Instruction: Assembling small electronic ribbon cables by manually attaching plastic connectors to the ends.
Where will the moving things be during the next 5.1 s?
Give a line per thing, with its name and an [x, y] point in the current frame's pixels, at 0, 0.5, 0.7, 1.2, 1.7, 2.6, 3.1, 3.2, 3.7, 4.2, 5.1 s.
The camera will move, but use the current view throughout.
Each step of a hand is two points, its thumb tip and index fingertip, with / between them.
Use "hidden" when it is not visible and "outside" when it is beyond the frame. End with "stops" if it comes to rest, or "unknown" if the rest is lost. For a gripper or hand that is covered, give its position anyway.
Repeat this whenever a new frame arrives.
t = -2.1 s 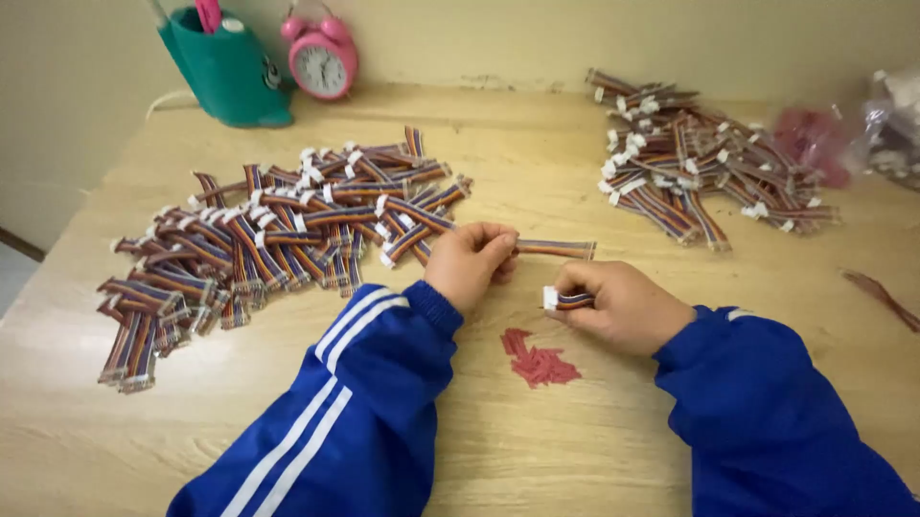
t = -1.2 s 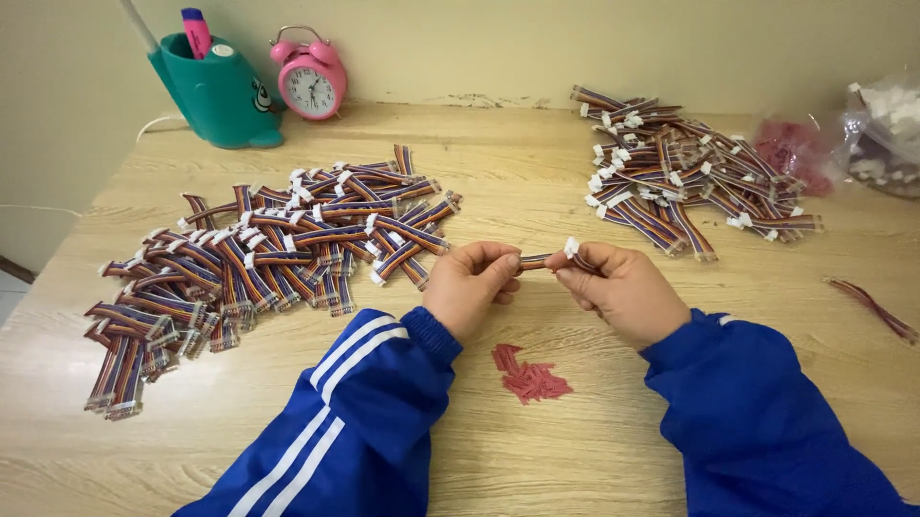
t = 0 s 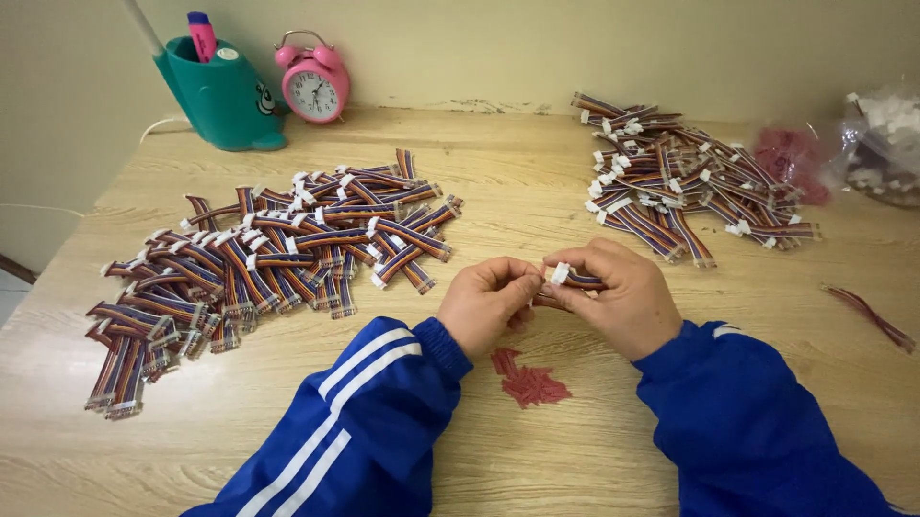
ribbon cable with white connector: [581, 280] [588, 279] [572, 287] [575, 287] [579, 282] [580, 283] [579, 282] [577, 281] [576, 285] [571, 295] [571, 298]
ribbon cable with white connector: [553, 300] [548, 290] [541, 277] [550, 296] [549, 286] [550, 287] [547, 283] [546, 279] [538, 275] [537, 282] [541, 284]
small red plastic clip: [542, 269] [554, 270] [551, 272] [546, 277] [541, 281] [542, 281] [532, 277] [530, 276] [522, 272] hidden hidden
left hand: [536, 281]/[538, 280] [529, 273]/[532, 262] [522, 269]/[522, 251] [536, 278]/[529, 265] [532, 272]/[530, 268] [532, 272]/[532, 264] [532, 269]/[534, 263] [529, 271]/[532, 265] [515, 265]/[520, 254] [524, 274]/[529, 269] [533, 279]/[538, 276]
right hand: [543, 286]/[546, 257] [550, 283]/[555, 257] [548, 285]/[547, 267] [548, 297]/[547, 277] [546, 292]/[546, 269] [545, 296]/[547, 275] [545, 289]/[548, 272] [545, 292]/[546, 270] [560, 284]/[562, 288] [555, 292]/[555, 301] [553, 292]/[562, 308]

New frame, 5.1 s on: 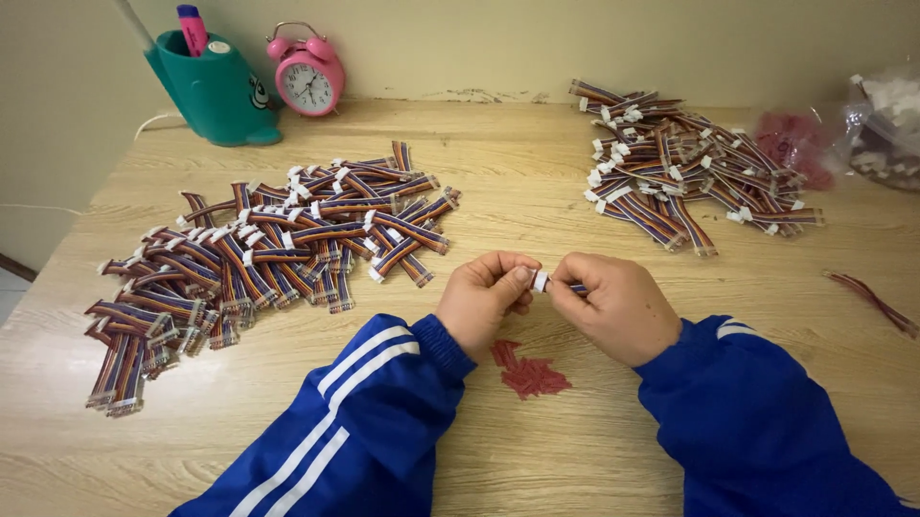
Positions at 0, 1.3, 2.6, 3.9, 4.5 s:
ribbon cable with white connector: [568, 287] [560, 289] [675, 234] [612, 255] [681, 209]
ribbon cable with white connector: [538, 274] [542, 272] [403, 190] [390, 209] [390, 209]
left hand: [530, 270]/[535, 266] [522, 264]/[529, 261] [369, 190]/[367, 180] [502, 243]/[512, 242] [493, 238]/[497, 229]
right hand: [550, 282]/[559, 298] [543, 285]/[551, 297] [643, 239]/[660, 227] [589, 264]/[595, 256] [633, 203]/[634, 192]

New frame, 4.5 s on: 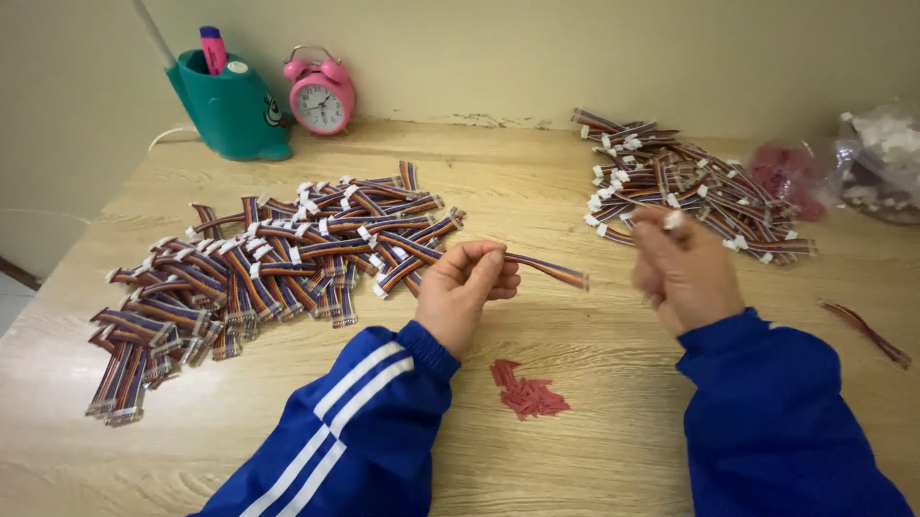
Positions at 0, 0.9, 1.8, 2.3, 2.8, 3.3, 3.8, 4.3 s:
ribbon cable with white connector: [680, 234] [609, 266] [548, 347] [535, 347] [555, 329] [567, 302] [573, 298] [559, 309]
ribbon cable with white connector: [543, 267] [549, 278] [532, 246] [536, 252] [537, 253] [539, 260] [542, 287] [541, 292]
left hand: [497, 257]/[501, 248] [522, 272]/[513, 266] [487, 258]/[486, 250] [490, 261]/[490, 253] [492, 262]/[491, 255] [497, 265]/[494, 257] [523, 284]/[522, 272] [529, 297]/[528, 276]
right hand: [633, 227]/[634, 216] [572, 265]/[586, 299] [519, 366]/[521, 355] [517, 362]/[531, 355] [530, 349]/[530, 337] [535, 315]/[538, 313] [554, 298]/[555, 285] [544, 309]/[538, 286]

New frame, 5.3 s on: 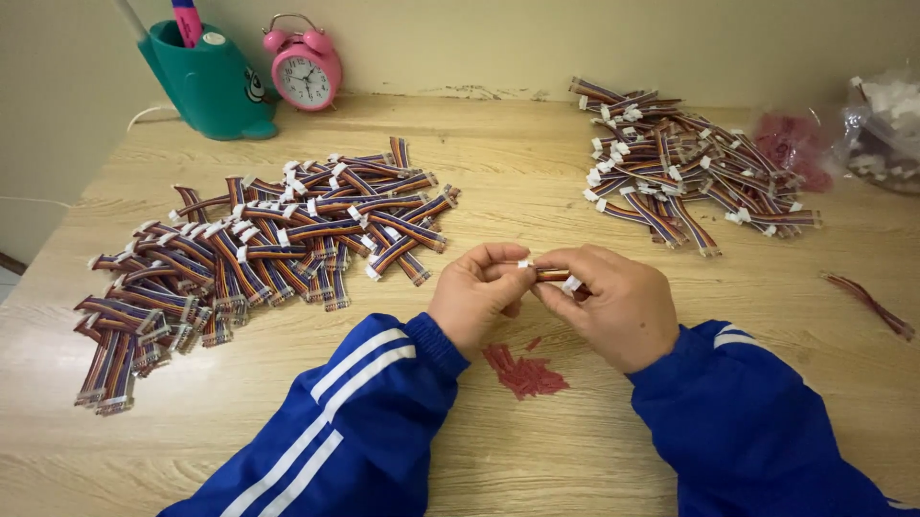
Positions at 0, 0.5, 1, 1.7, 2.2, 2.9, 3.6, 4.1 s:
ribbon cable with white connector: [553, 274] [558, 278] [559, 281] [558, 283] [557, 278] [551, 262] [571, 265] [553, 276]
small red plastic clip: hidden [544, 279] [539, 281] [539, 282] [537, 276] [521, 263] [526, 269] hidden
left hand: [533, 276]/[523, 256] [531, 277]/[532, 264] [530, 279]/[532, 267] [530, 279]/[534, 270] [529, 276]/[530, 265] [512, 260]/[516, 247] [519, 266]/[520, 256] [527, 275]/[531, 267]
right hand: [533, 285]/[532, 263] [541, 289]/[548, 268] [546, 286]/[540, 276] [546, 293]/[540, 276] [544, 286]/[533, 271] [567, 299]/[559, 281] [563, 294]/[547, 298] [557, 288]/[564, 297]

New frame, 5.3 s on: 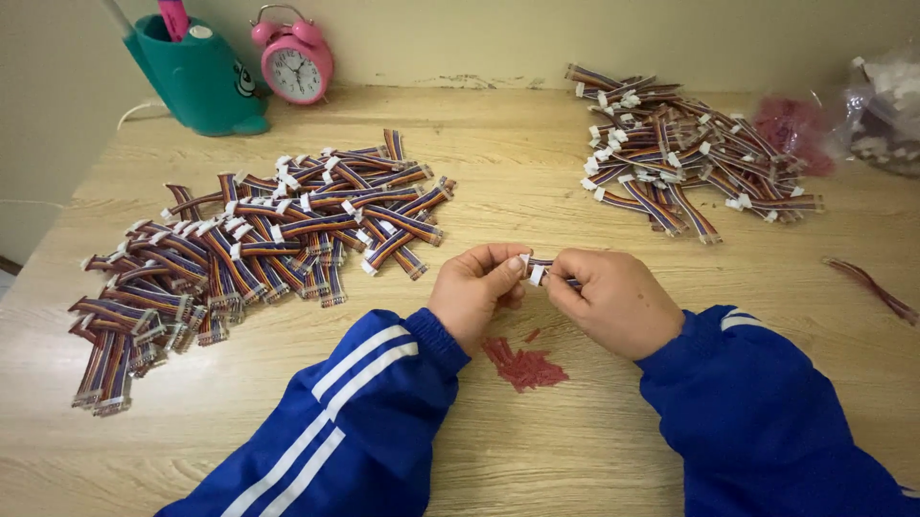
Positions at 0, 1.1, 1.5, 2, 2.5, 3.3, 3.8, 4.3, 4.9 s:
ribbon cable with white connector: [563, 281] [571, 276] [556, 270] [690, 209] [679, 221] [617, 245] [614, 227] [557, 320] [535, 313]
ribbon cable with white connector: [546, 263] [550, 267] [541, 258] [441, 185] [426, 186] hidden hidden hidden hidden
ribbon cable with white connector: hidden hidden hidden hidden hidden [555, 252] [544, 247] [528, 232] [534, 236]
small red plastic clip: [532, 335] [532, 335] [532, 335] [532, 335] [532, 335] [532, 335] [532, 335] [532, 335] [541, 300]
left hand: [523, 263]/[526, 256] [527, 266]/[529, 256] [519, 259]/[522, 249] [398, 191]/[399, 181] [395, 189]/[394, 179] [510, 237]/[509, 224] [501, 242]/[500, 239] [479, 231]/[479, 222] [491, 234]/[489, 222]
right hand: [546, 276]/[562, 288] [557, 275]/[559, 288] [553, 269]/[550, 279] [658, 213]/[684, 223] [654, 225]/[679, 209] [595, 258]/[594, 269] [580, 228]/[599, 259] [526, 347]/[530, 331] [529, 327]/[541, 318]

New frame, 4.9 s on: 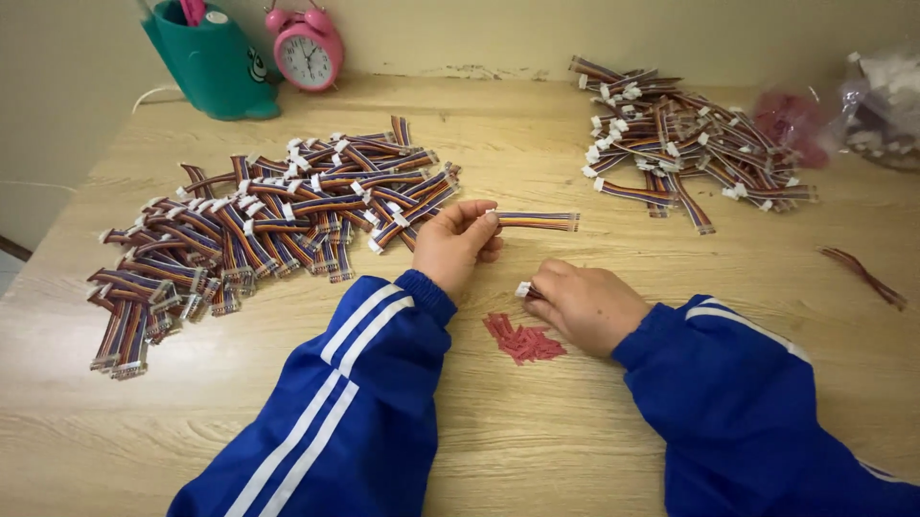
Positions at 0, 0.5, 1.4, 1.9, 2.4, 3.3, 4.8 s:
ribbon cable with white connector: [535, 293] [581, 241] [585, 245] [594, 237] [586, 242] [588, 266] [584, 277]
ribbon cable with white connector: [535, 220] [540, 221] [558, 278] [558, 270] [558, 278] [554, 267] [559, 259]
small red plastic clip: [541, 280] [549, 252] [544, 250] [541, 248] [547, 250] hidden [545, 258]
left hand: [494, 216]/[492, 206] [502, 230]/[501, 219] [538, 261]/[537, 263] [530, 248]/[533, 254] [540, 252]/[538, 260] [538, 255]/[540, 257] [536, 256]/[536, 247]
right hand: [529, 306]/[541, 298] [557, 255]/[552, 250] [553, 256]/[557, 244] [556, 248]/[561, 239] [560, 244]/[556, 243] [545, 263]/[543, 233] [547, 264]/[545, 248]

